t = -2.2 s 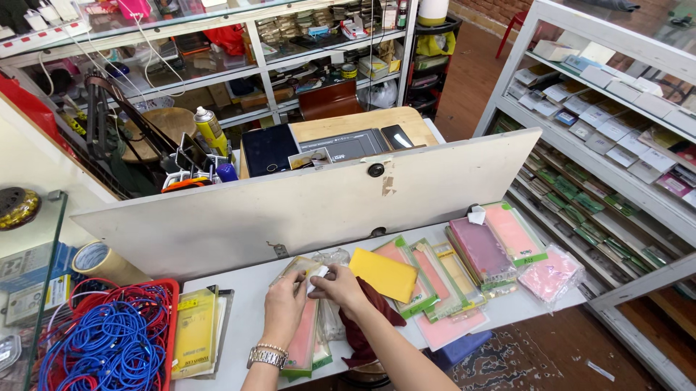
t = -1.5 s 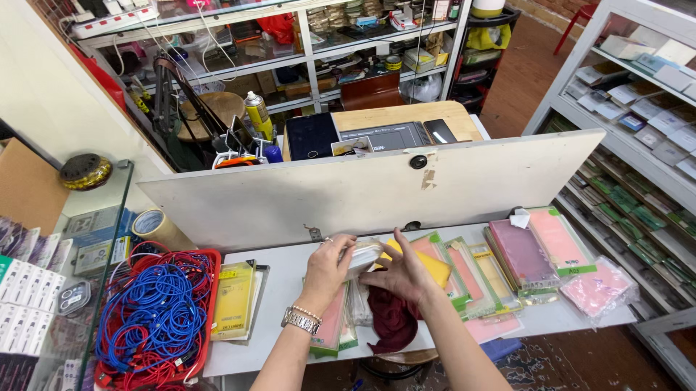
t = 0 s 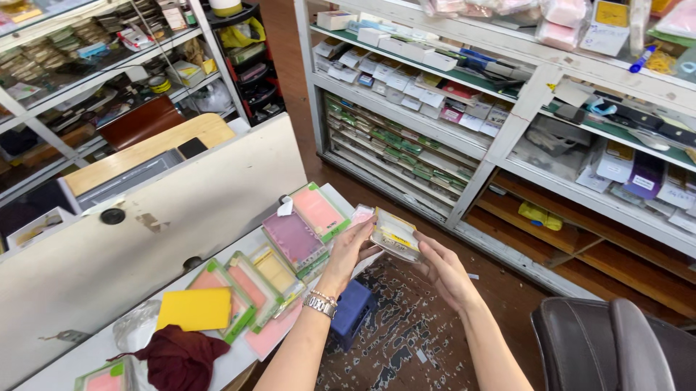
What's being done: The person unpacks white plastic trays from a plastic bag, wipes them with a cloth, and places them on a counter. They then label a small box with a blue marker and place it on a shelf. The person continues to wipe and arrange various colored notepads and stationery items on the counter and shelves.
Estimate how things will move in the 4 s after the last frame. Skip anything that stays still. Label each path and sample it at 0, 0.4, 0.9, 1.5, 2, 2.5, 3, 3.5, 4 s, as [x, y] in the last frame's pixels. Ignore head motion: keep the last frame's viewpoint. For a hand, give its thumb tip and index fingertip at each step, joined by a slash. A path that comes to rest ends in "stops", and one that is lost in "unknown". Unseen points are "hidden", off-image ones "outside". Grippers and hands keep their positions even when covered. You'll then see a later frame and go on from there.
clear phone case pack with yellow trim: [396, 235] [433, 219] [452, 162] [494, 103] [489, 76] [474, 53] [471, 59] [477, 74] [475, 79]
blue marker: [643, 59] [643, 59] [643, 59] [643, 59] [619, 37] [521, 60] [511, 63] [535, 40] [527, 47]
left hand: [368, 226]/[377, 218] [413, 202]/[418, 199] [431, 145]/[438, 153] [475, 88]/[494, 94] [485, 71]/[488, 76] [465, 54]/[480, 56] [457, 63]/[470, 63] [461, 74]/[472, 75] [459, 79]/[470, 80]
right hand: [423, 245]/[413, 235] [459, 225]/[447, 220] [475, 164]/[466, 163] [562, 73]/[558, 78] [608, 46]/[633, 31] [518, 77]/[510, 77] [507, 76]/[499, 75] [506, 62]/[507, 57] [498, 66]/[498, 61]

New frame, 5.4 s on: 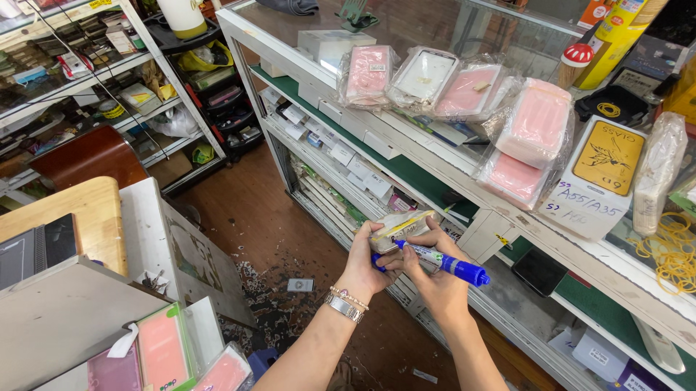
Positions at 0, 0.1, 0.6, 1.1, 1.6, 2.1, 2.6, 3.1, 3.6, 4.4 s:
blue marker: [442, 262] [442, 261] [445, 260] [450, 258] [449, 258] [467, 255] [454, 255] [455, 253] [455, 251] [471, 247]
left hand: [380, 222]/[408, 220] [378, 223]/[407, 221] [378, 222]/[401, 226] [377, 222]/[397, 226] [378, 223]/[395, 227] [377, 220]/[391, 229] [377, 221]/[386, 232] stops
right hand: [405, 247]/[412, 241] [405, 247]/[411, 241] [409, 246]/[414, 240] [413, 243]/[418, 236] [411, 243]/[418, 237] [427, 237]/[434, 233] [415, 240]/[422, 231] [415, 238]/[422, 231] [416, 234]/[424, 228] [430, 230]/[438, 224]

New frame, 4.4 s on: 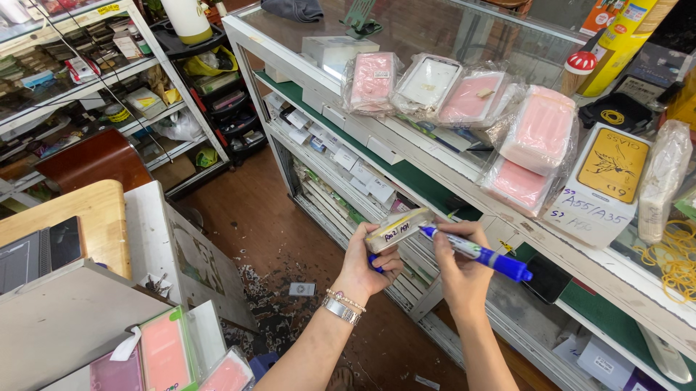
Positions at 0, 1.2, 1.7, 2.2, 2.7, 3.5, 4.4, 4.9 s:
clear phone case pack with yellow trim: [398, 229] [403, 215] [422, 223] [465, 227] [460, 224] [455, 229] [444, 238] [421, 242]
blue marker: [476, 253] [419, 278] [439, 278] [530, 282] [501, 298] [514, 293] [597, 247] [599, 242]
left hand: [377, 222]/[390, 232] [379, 211]/[397, 224] [398, 219]/[424, 228] [441, 226]/[468, 228] [437, 222]/[454, 233] [444, 230]/[464, 226] [434, 234]/[449, 234] [411, 242]/[421, 239]
right hand: [436, 235]/[443, 230] [397, 274]/[407, 259] [413, 274]/[419, 263] [491, 275]/[497, 267] [465, 289]/[476, 279] [477, 278]/[483, 278] [610, 238]/[605, 221] [481, 265]/[476, 254]

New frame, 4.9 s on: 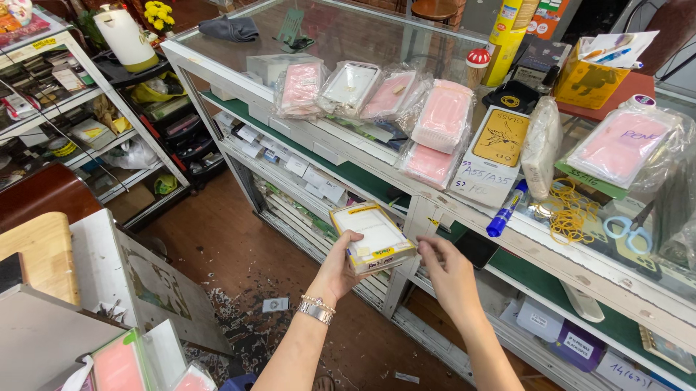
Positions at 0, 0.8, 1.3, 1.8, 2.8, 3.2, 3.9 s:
clear phone case pack with yellow trim: [372, 236] [341, 249] [330, 264] [352, 262] [380, 262] stops
left hand: [359, 235]/[372, 233] [313, 244]/[326, 252] [309, 261]/[318, 263] [332, 260]/[341, 261] [370, 258]/[366, 253] [386, 275]/[386, 274] [394, 267]/[394, 270]
right hand: [422, 247]/[419, 239] [362, 253]/[358, 260] [343, 273]/[342, 274] [362, 274]/[363, 272] [371, 283]/[387, 273] [385, 290]/[399, 284] [385, 291]/[396, 283]

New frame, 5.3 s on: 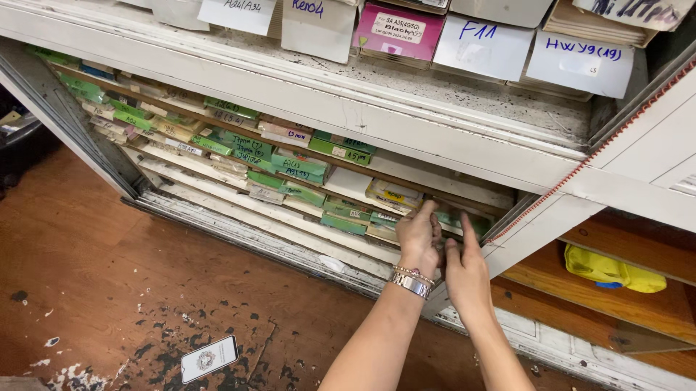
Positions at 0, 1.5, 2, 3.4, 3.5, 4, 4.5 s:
green-edged phone case pack: [457, 220] [449, 216] [447, 216] [455, 201] [455, 201] hidden hidden
left hand: [433, 203]/[430, 211] [426, 219]/[424, 221] [422, 220]/[421, 224] [350, 233]/[354, 225] [353, 231]/[357, 224] [347, 80]/[357, 87] unknown
right hand: [452, 243]/[467, 214] [449, 243]/[482, 216] [448, 244]/[480, 214] [397, 228]/[388, 221] [390, 222]/[381, 215] [416, 97]/[391, 87] unknown

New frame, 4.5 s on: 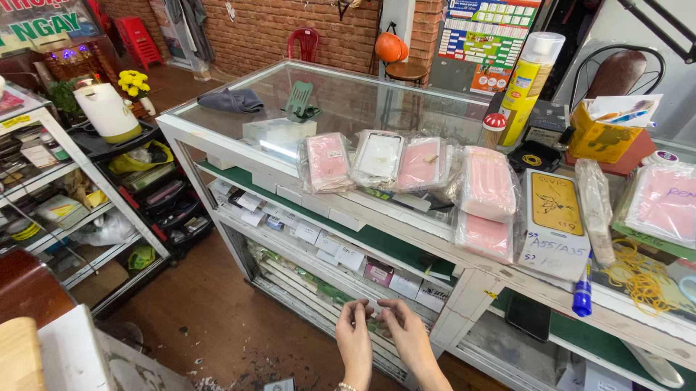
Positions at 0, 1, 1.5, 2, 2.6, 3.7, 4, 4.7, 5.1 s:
left hand: [359, 307]/[367, 307] outside outside outside outside outside unknown
right hand: [386, 311]/[380, 305] outside outside outside outside outside outside unknown

